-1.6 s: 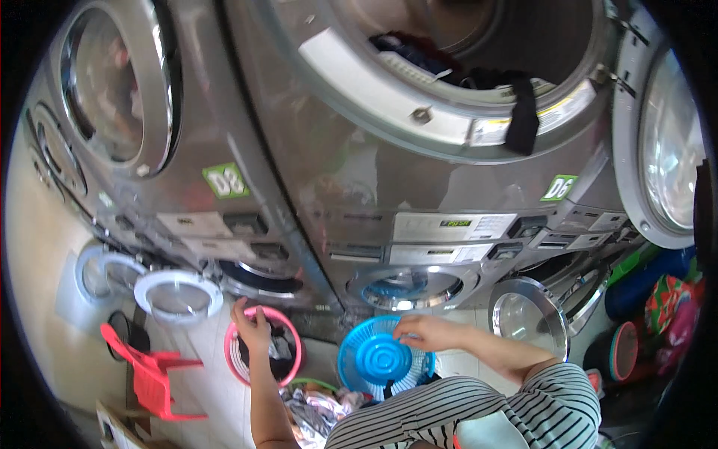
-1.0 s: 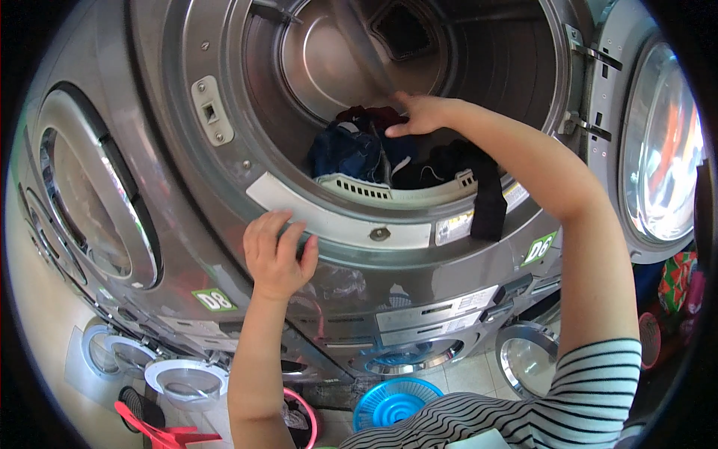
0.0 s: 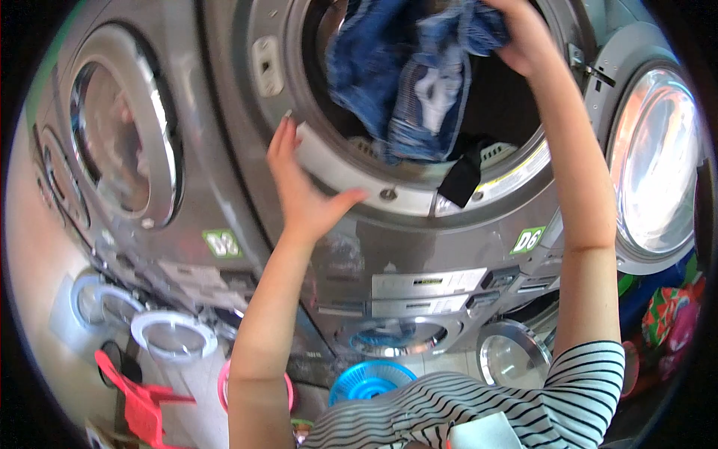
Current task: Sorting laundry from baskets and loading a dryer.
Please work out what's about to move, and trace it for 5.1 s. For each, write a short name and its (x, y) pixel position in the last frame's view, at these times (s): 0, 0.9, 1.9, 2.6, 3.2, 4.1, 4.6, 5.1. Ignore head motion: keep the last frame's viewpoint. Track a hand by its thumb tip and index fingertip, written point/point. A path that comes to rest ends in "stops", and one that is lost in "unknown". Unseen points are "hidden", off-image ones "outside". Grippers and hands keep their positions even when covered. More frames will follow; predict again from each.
blue denim jeans: (398, 79) (258, 382) stops
maroon garment: (400, 103) (400, 103) (400, 103) (451, 118) (442, 150) (392, 291) (371, 414) (392, 369)
blue towel: hidden hidden (407, 132) (452, 143) (471, 128) (287, 229) (259, 362) (289, 397)
black garment with white tag: (440, 146) (440, 146) (440, 146) (440, 146) (463, 144) (280, 319) (284, 412) (304, 438)
plain black garment: hidden hidden hidden hidden hidden (241, 355) (249, 423) outside
black sock: (462, 176) (462, 176) hidden hidden hidden (407, 344) (396, 408) hidden
left hand: (372, 192)/(298, 128) (321, 381)/(321, 362) (398, 109)/(411, 84) (445, 141)/(455, 137) (444, 148)/(449, 125) (346, 341)/(367, 311) (305, 411)/(324, 390) (300, 434)/(319, 417)
right hand: outside (459, 299)/(458, 293) (515, 225)/(519, 216) (515, 227)/(520, 219) (511, 212)/(517, 208) (414, 246)/(418, 225) (421, 341)/(409, 330) (450, 277)/(428, 272)

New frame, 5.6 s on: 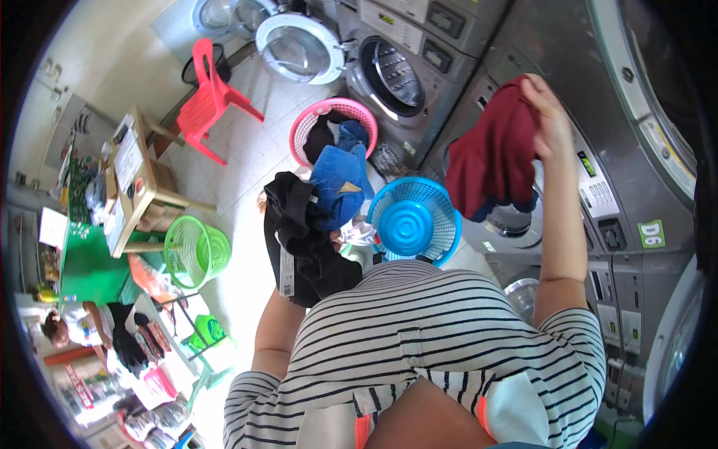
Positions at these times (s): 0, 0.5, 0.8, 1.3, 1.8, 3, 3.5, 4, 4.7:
maroon garment: (494, 152) (351, 120) (332, 131) stops
blue towel: (340, 182) (297, 163) (296, 143) (300, 183) (317, 206) (303, 216) stops
black garment with white tag: (301, 230) (303, 217) (310, 181) (372, 157) (400, 131) (353, 133) (353, 133) hidden hidden
plain black garment: (305, 275) (263, 231) (274, 218) (298, 237) (310, 253) hidden hidden hidden hidden
left hand: (332, 217)/(348, 197) (302, 192)/(290, 171) (310, 191)/(288, 166) (321, 210)/(305, 198) (326, 237)/(317, 234) (358, 212)/(358, 206) unknown
right hand: (532, 82)/(526, 76) (363, 93)/(361, 81) (321, 194)/(314, 172) (374, 118)/(357, 108) (386, 94)/(384, 81) (510, 192)/(511, 186) (678, 216)/(683, 212) (646, 221)/(647, 219) (631, 239)/(632, 236)

